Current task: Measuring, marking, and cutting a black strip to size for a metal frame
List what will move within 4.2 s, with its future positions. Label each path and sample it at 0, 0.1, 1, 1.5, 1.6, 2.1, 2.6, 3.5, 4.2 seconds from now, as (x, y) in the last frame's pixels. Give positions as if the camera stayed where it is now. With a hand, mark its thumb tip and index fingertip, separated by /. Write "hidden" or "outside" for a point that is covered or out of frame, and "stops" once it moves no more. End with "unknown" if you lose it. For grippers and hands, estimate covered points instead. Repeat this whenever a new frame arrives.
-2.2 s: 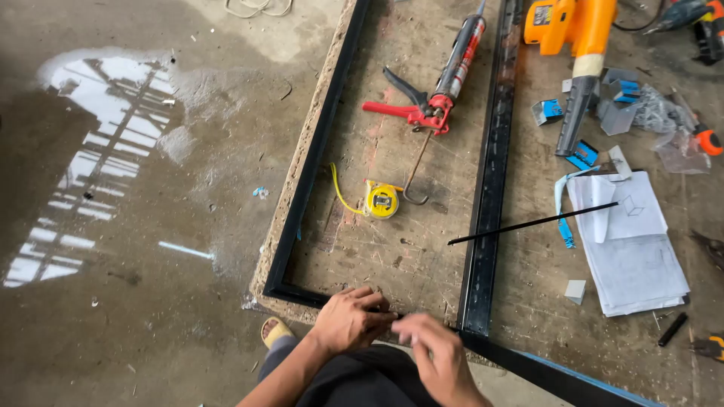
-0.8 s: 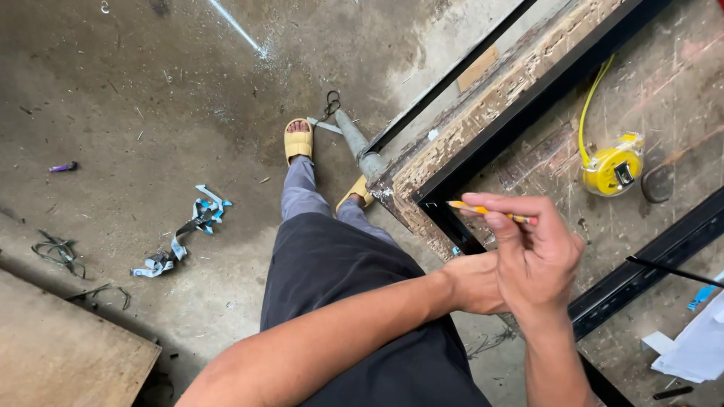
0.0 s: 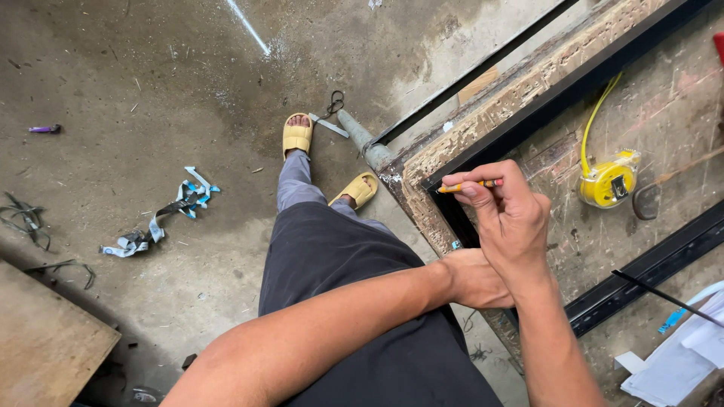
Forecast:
yellow pencil: (466, 187) (466, 186) (464, 189) (465, 188) (465, 189) (580, 218) (586, 228) (458, 174) (582, 217)
left hand: (515, 288)/(513, 291) (516, 287)/(512, 290) (518, 285)/(514, 290) (516, 285)/(512, 289) (516, 285)/(511, 289) (505, 291)/(488, 291) (507, 298)/(485, 292) (512, 289)/(499, 296) (509, 295)/(485, 293)
right hand: (469, 176)/(466, 179) (467, 175)/(463, 180) (463, 179)/(458, 183) (467, 178)/(461, 183) (463, 180)/(458, 184) (603, 200)/(594, 195) (627, 238)/(604, 226) (460, 169)/(455, 167) (622, 196)/(601, 187)

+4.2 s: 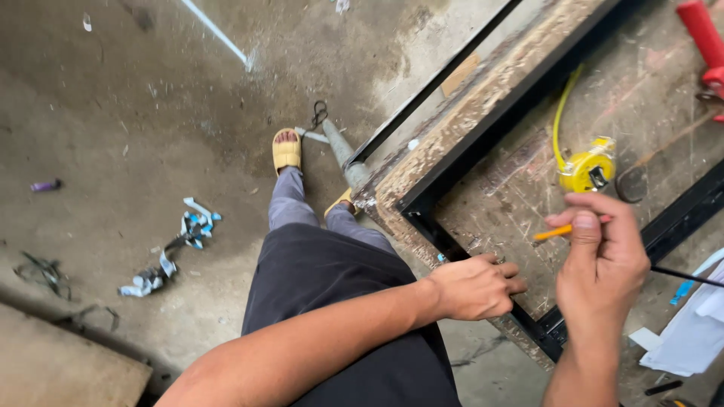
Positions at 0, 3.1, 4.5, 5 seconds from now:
yellow pencil: (559, 232) hidden (498, 331) (494, 282)
metal try square: hidden outside (459, 152) (477, 134)
short thin black strip: (450, 249) hidden (627, 233) (627, 233)
left hand: (507, 303)/(483, 302) outside (392, 217)/(433, 188) (416, 204)/(450, 175)
right hand: (593, 209)/(574, 198) outside (542, 324)/(468, 283) (537, 277)/(462, 250)

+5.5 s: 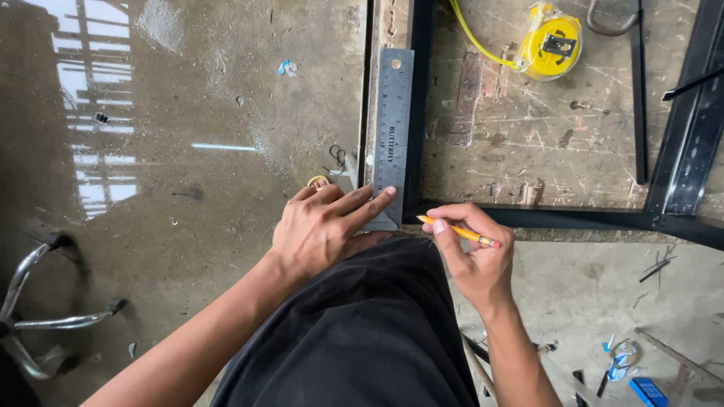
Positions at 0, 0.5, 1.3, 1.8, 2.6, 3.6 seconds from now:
yellow pencil: (458, 231) (453, 231) (436, 224) (432, 225) (430, 232) (419, 236)
right hand: (437, 219)/(428, 215) (434, 218)/(425, 217) (415, 213)/(414, 216) (421, 212)/(412, 217) (418, 221)/(407, 225) (405, 227)/(404, 233)

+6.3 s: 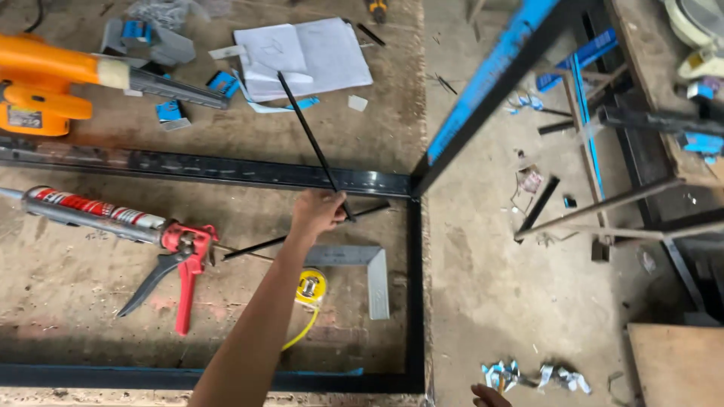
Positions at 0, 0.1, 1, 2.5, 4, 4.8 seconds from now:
yellow pencil: hidden hidden outside (340, 369) stops
yellow tape measure: (310, 287) (310, 287) (310, 287) (296, 362) outside outside
long thin black strip: (316, 147) (346, 190) (439, 317) (267, 215) stops
left hand: (345, 202)/(341, 215) (369, 252)/(361, 283) outside (294, 352)/(318, 334) outside outside

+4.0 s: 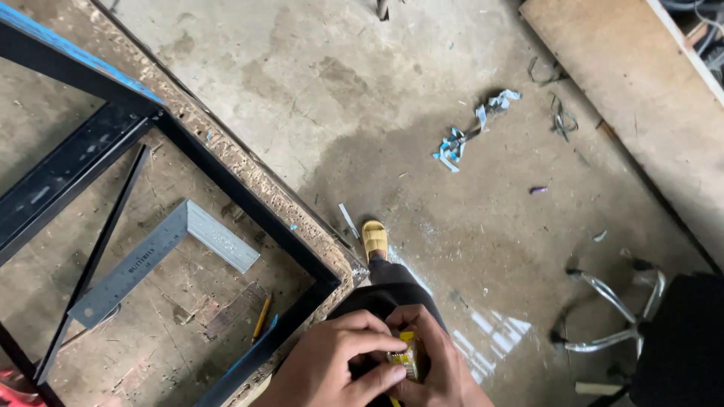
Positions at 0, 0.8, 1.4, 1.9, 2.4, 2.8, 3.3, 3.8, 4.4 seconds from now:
yellow tape measure: (406, 355) (407, 394) (398, 372) (434, 372) (419, 373) (418, 371) (430, 363) (431, 356) (430, 354)
left hand: (397, 371)/(409, 346) (375, 363)/(377, 367) (342, 368)/(327, 357) (162, 117)/(145, 118) (148, 105)/(134, 109) (150, 108)/(129, 109) (154, 104)/(132, 105) stops
right hand: (393, 373)/(392, 329) (396, 390)/(388, 366) (385, 394)/(385, 351) (417, 366)/(421, 371) (399, 354)/(405, 366) (397, 347)/(399, 362) (397, 336)/(404, 360) (398, 335)/(408, 355) (397, 335)/(409, 356)

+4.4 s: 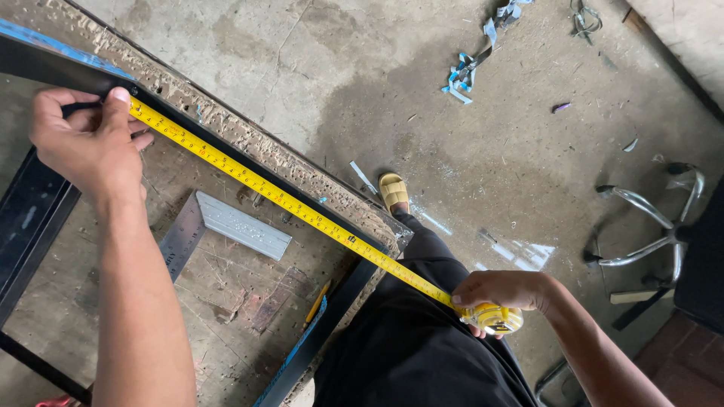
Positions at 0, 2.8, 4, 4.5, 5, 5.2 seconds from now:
yellow tape measure: (493, 318) hidden hidden hidden outside (247, 0)
long thin black strip: (28, 360) hidden outside outside (292, 100) (273, 115)

